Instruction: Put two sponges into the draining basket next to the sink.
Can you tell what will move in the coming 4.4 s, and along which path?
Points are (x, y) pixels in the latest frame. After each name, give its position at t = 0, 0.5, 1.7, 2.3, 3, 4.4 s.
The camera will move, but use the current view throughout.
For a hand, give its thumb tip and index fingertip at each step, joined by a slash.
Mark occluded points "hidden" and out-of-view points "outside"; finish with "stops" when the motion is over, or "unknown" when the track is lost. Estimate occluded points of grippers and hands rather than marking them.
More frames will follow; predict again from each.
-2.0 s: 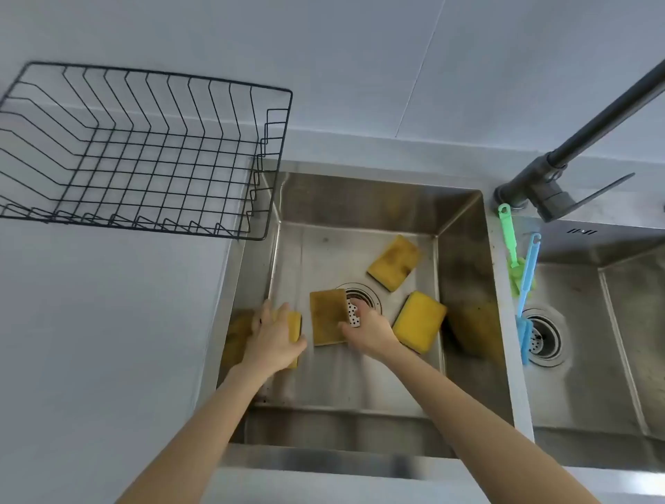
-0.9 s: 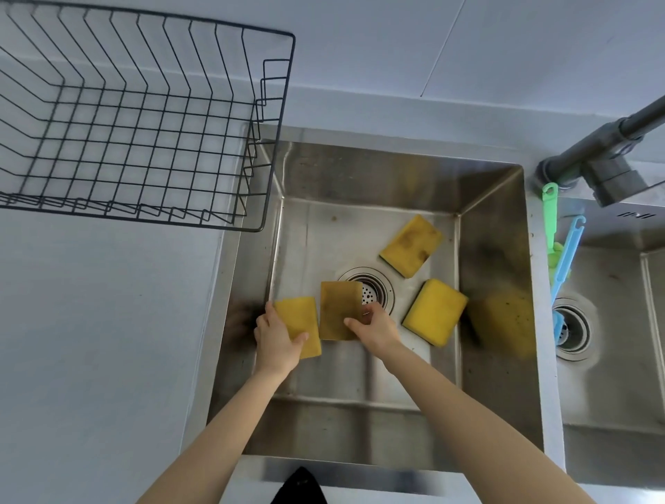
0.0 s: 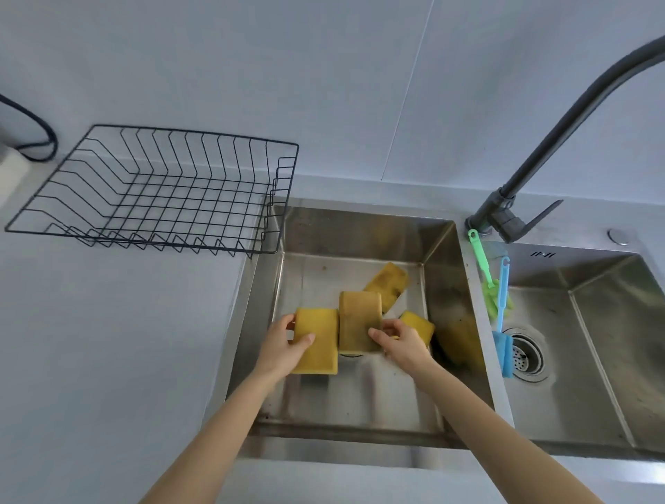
yellow sponge: (316, 341) (299, 318) (185, 205) (186, 202) (186, 201) (215, 184)
brownish worn sponge: (359, 321) (353, 296) (246, 165) (239, 181) (249, 183) (251, 184)
left hand: (315, 330)/(297, 313) (292, 308)/(273, 286) (163, 186)/(154, 175) (166, 185)/(158, 175) (165, 183)/(157, 174) (218, 180)/(203, 160)
right hand: (368, 327)/(377, 321) (363, 302)/(368, 295) (252, 163)/(263, 174) (245, 176)/(260, 172) (242, 208)/(234, 175) (250, 200)/(247, 173)

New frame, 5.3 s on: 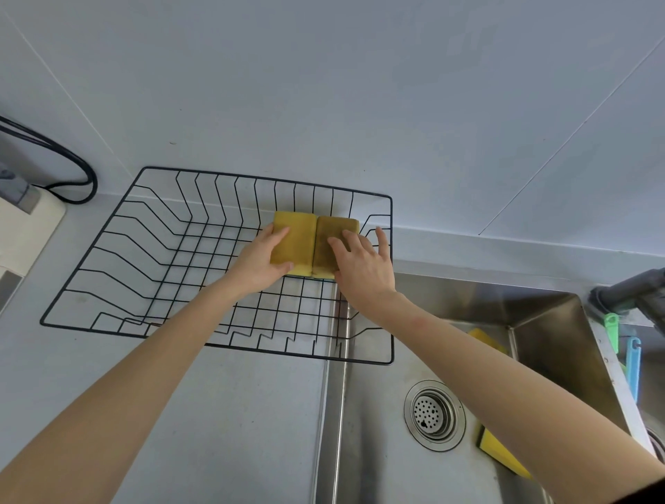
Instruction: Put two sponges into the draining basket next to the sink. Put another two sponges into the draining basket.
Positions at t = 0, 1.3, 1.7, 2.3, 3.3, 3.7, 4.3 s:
yellow sponge with dark stains: (484, 341) (484, 341) (484, 341) (484, 341) (477, 360) (469, 358) (457, 375)
yellow sponge: (504, 452) (504, 452) (504, 452) (504, 452) (505, 428) stops
left hand: (295, 261)/(287, 221) (435, 318)/(424, 244) (532, 366)/(513, 288) (532, 387)/(507, 334) (486, 379)/(456, 350) (482, 374)/(447, 348) (470, 391)/(441, 376)
right hand: (343, 265)/(333, 232) (507, 339)/(507, 274) (597, 388)/(590, 322) (585, 404)/(570, 360) (518, 446)/(539, 427) (510, 443)/(532, 425) (514, 444)/(527, 420)

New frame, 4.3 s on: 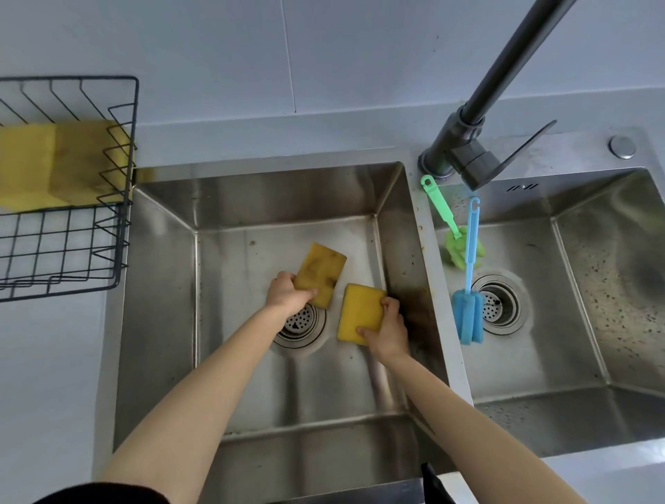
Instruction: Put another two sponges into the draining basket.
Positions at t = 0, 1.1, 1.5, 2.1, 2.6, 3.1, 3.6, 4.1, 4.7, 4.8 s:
yellow sponge with dark stains: (320, 274) (249, 248) (176, 235) outside outside outside outside outside outside outside
yellow sponge: (362, 314) (334, 242) (287, 219) (70, 161) outside outside outside outside outside outside
left hand: (317, 288)/(296, 279) (234, 277)/(223, 264) (147, 271)/(143, 250) outside outside outside outside outside outside outside
right hand: (359, 327)/(380, 302) (337, 262)/(367, 226) (290, 239)/(327, 190) (55, 178)/(118, 134) outside outside outside outside outside outside

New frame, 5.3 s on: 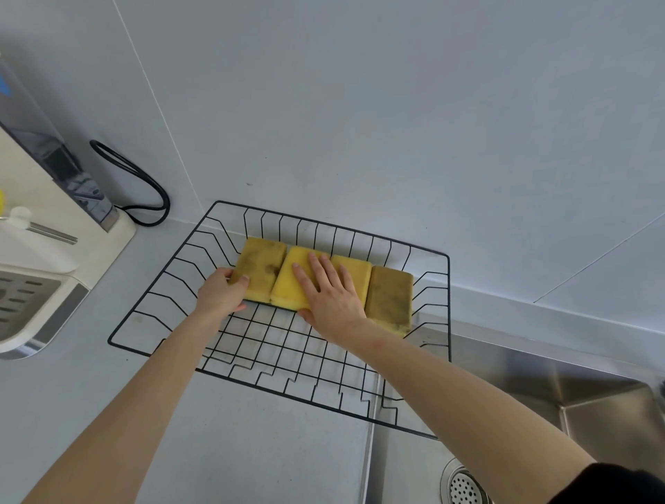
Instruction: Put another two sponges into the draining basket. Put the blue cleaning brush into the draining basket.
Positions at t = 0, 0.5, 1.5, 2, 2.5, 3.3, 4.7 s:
left hand: (245, 275)/(237, 273) (245, 275)/(237, 265) (267, 277)/(250, 257) (391, 304)/(366, 241) (610, 420)/(575, 307) outside outside
right hand: (298, 305)/(295, 257) (298, 305)/(295, 257) (336, 315)/(336, 257) (455, 350)/(460, 275) outside outside outside

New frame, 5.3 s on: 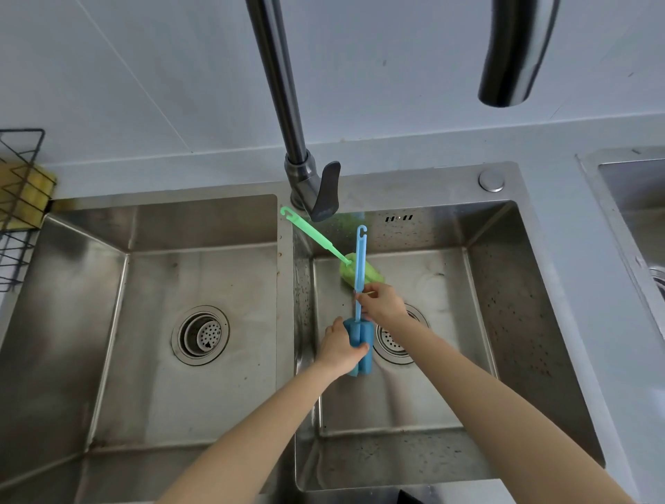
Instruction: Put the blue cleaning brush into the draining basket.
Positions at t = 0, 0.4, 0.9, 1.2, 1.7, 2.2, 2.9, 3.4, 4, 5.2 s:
blue cleaning brush: (359, 300) (370, 295) (359, 304) (324, 322) (193, 327) (2, 326) outside outside (10, 215) outside
left hand: (368, 344)/(348, 322) (378, 339)/(360, 314) (364, 360)/(343, 329) (314, 382)/(300, 338) (164, 382)/(165, 336) outside outside outside outside outside
right hand: (357, 296)/(356, 296) (367, 285)/(366, 288) (354, 267)/(358, 275) (333, 266)/(334, 282) (197, 270)/(204, 270) outside/(32, 219) outside (6, 174)/(27, 164) (31, 182)/(51, 168) (66, 284)/(91, 205)

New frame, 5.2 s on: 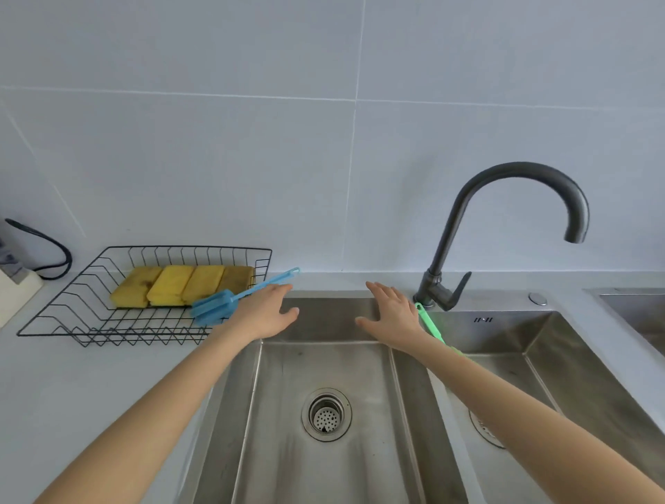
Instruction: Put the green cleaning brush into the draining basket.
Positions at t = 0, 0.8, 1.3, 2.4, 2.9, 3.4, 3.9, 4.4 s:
green cleaning brush: (433, 328) (433, 328) (433, 328) (438, 335) (455, 347) (477, 332) (483, 308) (427, 310)
left hand: (300, 304)/(292, 277) (430, 323)/(416, 298) (462, 327)/(450, 310) (444, 327)/(430, 330) (456, 340)/(453, 344) (477, 320)/(476, 324) (488, 344)/(465, 327) (417, 354)/(400, 329)
right hand: (356, 314)/(366, 277) (472, 335)/(472, 304) (481, 343)/(478, 320) (452, 360)/(448, 339) (466, 377)/(459, 357) (475, 338)/(469, 338) (478, 305)/(474, 307) (430, 287)/(431, 295)

